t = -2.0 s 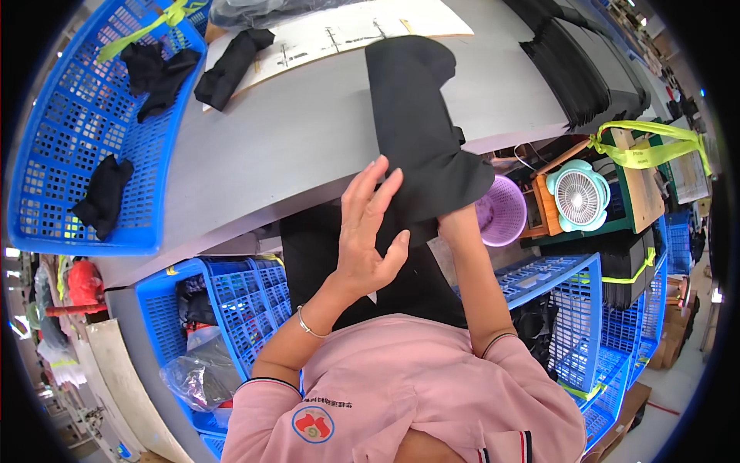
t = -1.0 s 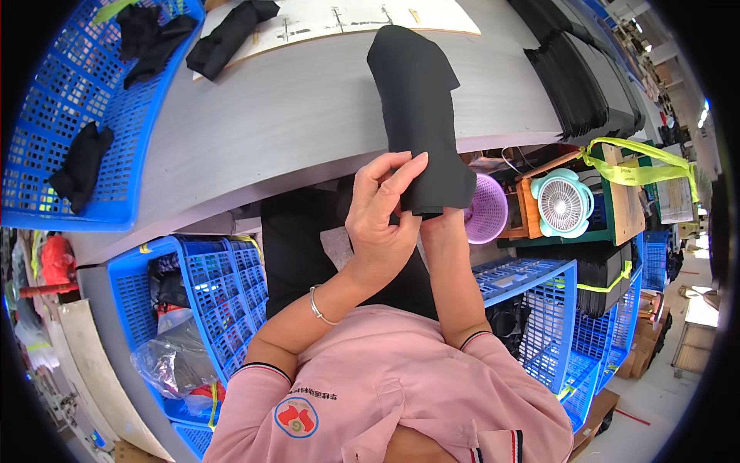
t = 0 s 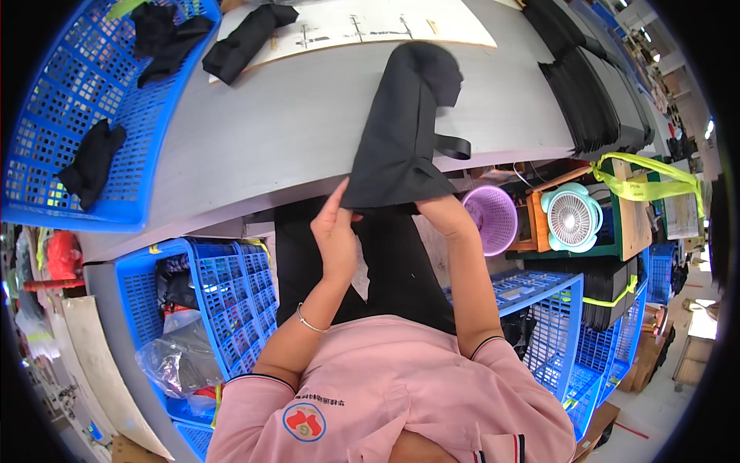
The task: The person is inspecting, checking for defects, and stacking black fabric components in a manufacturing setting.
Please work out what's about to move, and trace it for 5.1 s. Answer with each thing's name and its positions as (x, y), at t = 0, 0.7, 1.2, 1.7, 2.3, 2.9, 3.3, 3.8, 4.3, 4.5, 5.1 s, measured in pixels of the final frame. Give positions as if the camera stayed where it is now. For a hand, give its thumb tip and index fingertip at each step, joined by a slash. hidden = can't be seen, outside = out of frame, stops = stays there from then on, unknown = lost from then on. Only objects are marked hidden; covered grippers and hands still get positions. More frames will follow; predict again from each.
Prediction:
black fabric pouch with loop: (401, 133) (391, 126) (396, 148) (383, 196) (374, 238) (415, 245) (416, 267) (414, 253) (507, 291) (515, 332) hidden
left hand: (351, 201)/(351, 178) (385, 228)/(390, 215) (344, 233)/(346, 232) (357, 210)/(366, 193) (364, 234)/(373, 221) (387, 256)/(394, 246) (386, 269)/(395, 264) (410, 263)/(415, 250) (418, 291)/(426, 277) (393, 277)/(398, 264) (235, 102)/(233, 73)
right hand: (395, 185)/(391, 167) (360, 195)/(366, 186) (370, 213)/(376, 207) (453, 221)/(452, 218) (413, 246)/(413, 226) (522, 247)/(511, 220) (509, 250)/(519, 234) (468, 276)/(465, 256) (531, 311)/(532, 305) (539, 347)/(540, 343) (500, 280)/(511, 264)

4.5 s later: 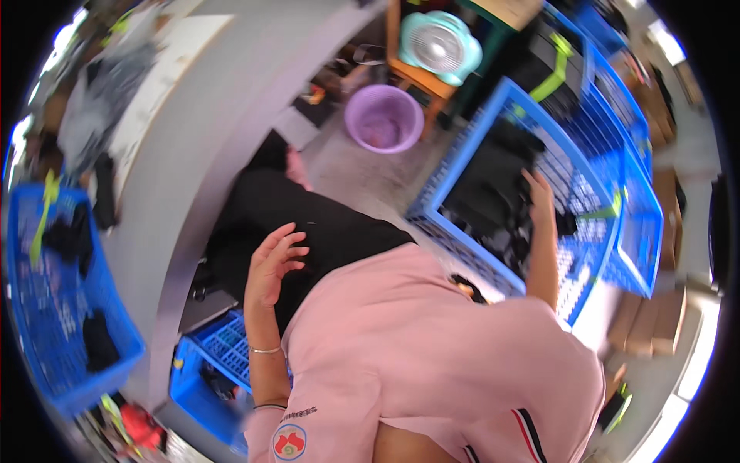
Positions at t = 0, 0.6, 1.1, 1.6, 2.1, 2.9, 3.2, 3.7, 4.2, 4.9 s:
black fabric pouch with loop: (105, 191) (105, 191) (102, 174) (160, 187) (193, 163) (214, 155) (176, 202) (206, 169) (254, 207) (200, 260)
left hand: (285, 238)/(291, 224) (130, 231)/(113, 219) (101, 207)/(101, 208) (180, 229)/(154, 224) (229, 182)/(219, 164) (170, 163)/(184, 159) (126, 184)/(137, 179) (175, 168)/(171, 163) (204, 198)/(222, 189) (159, 203)/(176, 182)
right hand: (526, 172)/(525, 168) (415, 153)/(408, 131) (298, 167)/(281, 156) (225, 199)/(208, 193) (223, 191)/(220, 183) (195, 172)/(194, 170) (220, 216)/(220, 217) (211, 147)/(204, 147) (209, 162)/(208, 169) (214, 192)/(211, 180)

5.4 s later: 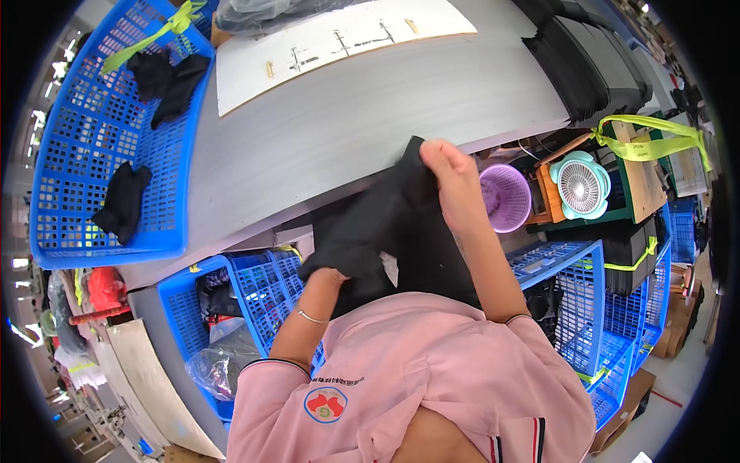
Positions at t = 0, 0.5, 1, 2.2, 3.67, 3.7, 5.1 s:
black fabric pouch with loop: (372, 214) (359, 210) (352, 209) (383, 97) (383, 103) (380, 103) (378, 98)
left hand: (375, 232)/(374, 206) (354, 179)/(370, 155) (357, 187)/(366, 175) (383, 113)/(398, 113) (374, 141)/(374, 126) (363, 136)/(362, 122) (334, 178)/(308, 159)
right hand: (426, 154)/(414, 160) (401, 203)/(410, 153) (414, 201)/(413, 196) (425, 134)/(426, 116) (421, 136)/(429, 133) (431, 128)/(440, 124) (596, 73)/(601, 72)

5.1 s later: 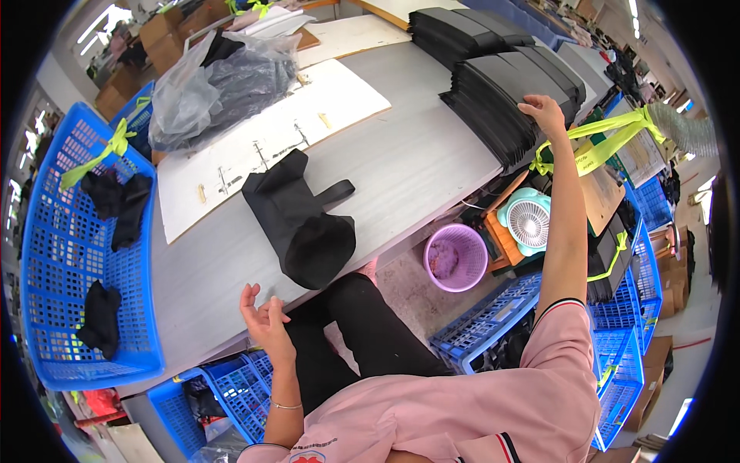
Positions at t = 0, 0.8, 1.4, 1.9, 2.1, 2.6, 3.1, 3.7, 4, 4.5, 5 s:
black fabric pouch with loop: (296, 220) (296, 220) (296, 220) (296, 220) (288, 215) (328, 236) (352, 246) (342, 254) (339, 255) (341, 229) (346, 235)
dark gray rectangular insert sheet: (515, 95) (413, 219) (385, 308) (386, 292) (367, 306) (370, 310) (373, 316) (368, 318) hidden hidden hidden
left hand: (274, 300)/(248, 285) (354, 301)/(370, 290) (386, 303)/(399, 280) (320, 277)/(315, 263) (302, 257)/(299, 237) (368, 315)/(380, 298) (348, 315)/(322, 283) (355, 320)/(341, 284) (355, 323)/(340, 285) (318, 309)/(306, 286) (347, 311)/(348, 307)
right hand: (521, 104)/(526, 99) (425, 263)/(419, 252) (417, 345)/(416, 337) (401, 319)/(400, 293) (382, 312)/(378, 281) (350, 271)/(345, 251) (367, 264)/(358, 247) (369, 262)/(353, 258) (363, 258)/(349, 258) (338, 257)/(339, 240) (340, 297)/(338, 288)

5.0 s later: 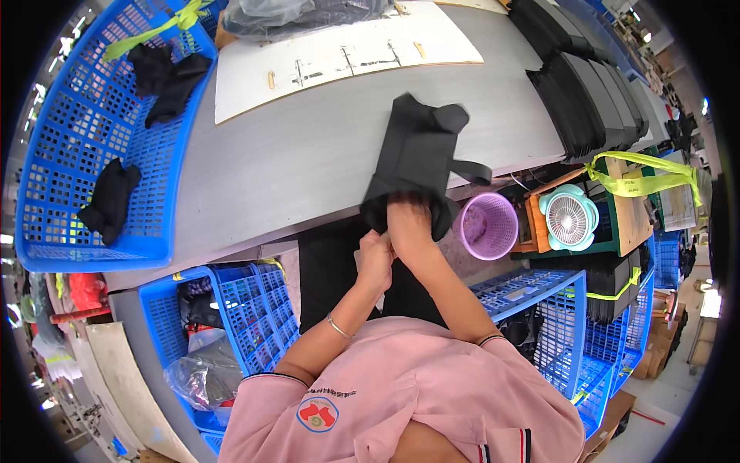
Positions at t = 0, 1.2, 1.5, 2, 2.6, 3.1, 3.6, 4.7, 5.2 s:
black fabric pouch with loop: (416, 160) (389, 222) (408, 247) (401, 256) (406, 242) (406, 250) (523, 317) hidden hidden
stack of dark gray insert sheets: (572, 104) (572, 104) (572, 104) (572, 104) (572, 104) (572, 104) (572, 104) (570, 109) (522, 96)
left hand: (392, 237)/(395, 233) (369, 225)/(373, 213) (376, 241)/(382, 226) (377, 249)/(385, 240) (382, 243)/(384, 230) (390, 256)/(386, 237) (421, 262)/(420, 242) (316, 181)/(313, 174) (320, 176)/(324, 171)
right hand: (390, 221)/(390, 211) (397, 292)/(389, 285) (445, 232)/(443, 234) (427, 245)/(420, 234) (419, 229)/(420, 219) (435, 245)/(446, 222) (529, 332)/(540, 324) (557, 164)/(560, 160) (525, 161)/(524, 156)

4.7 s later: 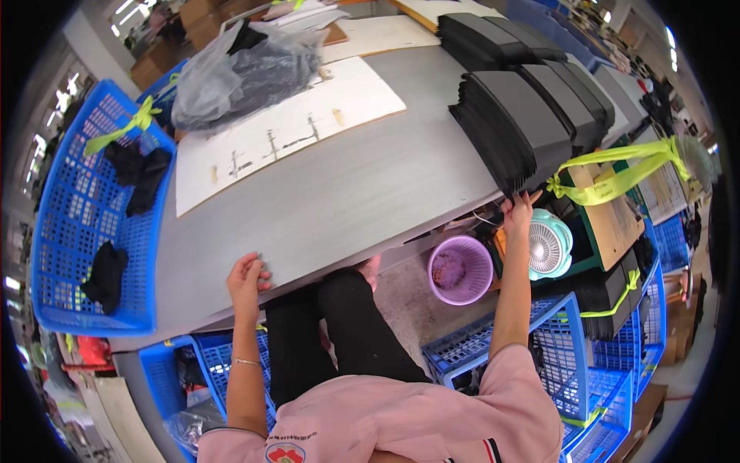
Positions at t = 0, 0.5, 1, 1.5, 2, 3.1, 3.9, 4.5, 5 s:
black fabric pouch: (148, 179) (148, 179) (148, 179) (179, 220) (289, 262) (331, 315) (266, 287) (290, 297) (297, 328)
stack of dark gray insert sheets: (509, 130) (452, 133) (442, 137) stops
left hand: (258, 263)/(257, 255) (261, 258)/(266, 252) (152, 213)/(150, 208) (195, 220)/(191, 213) (319, 328)/(318, 316) (286, 311)/(266, 289) (234, 250)/(246, 253) (274, 288)/(275, 286) (262, 287)/(278, 288)
right hand: (514, 192)/(517, 186) (475, 199)/(476, 194) (411, 269)/(428, 250) (291, 296)/(280, 284) (304, 261)/(304, 245) (317, 275)/(305, 270) (273, 325)/(273, 312) (312, 278)/(320, 251) (305, 290)/(302, 290)

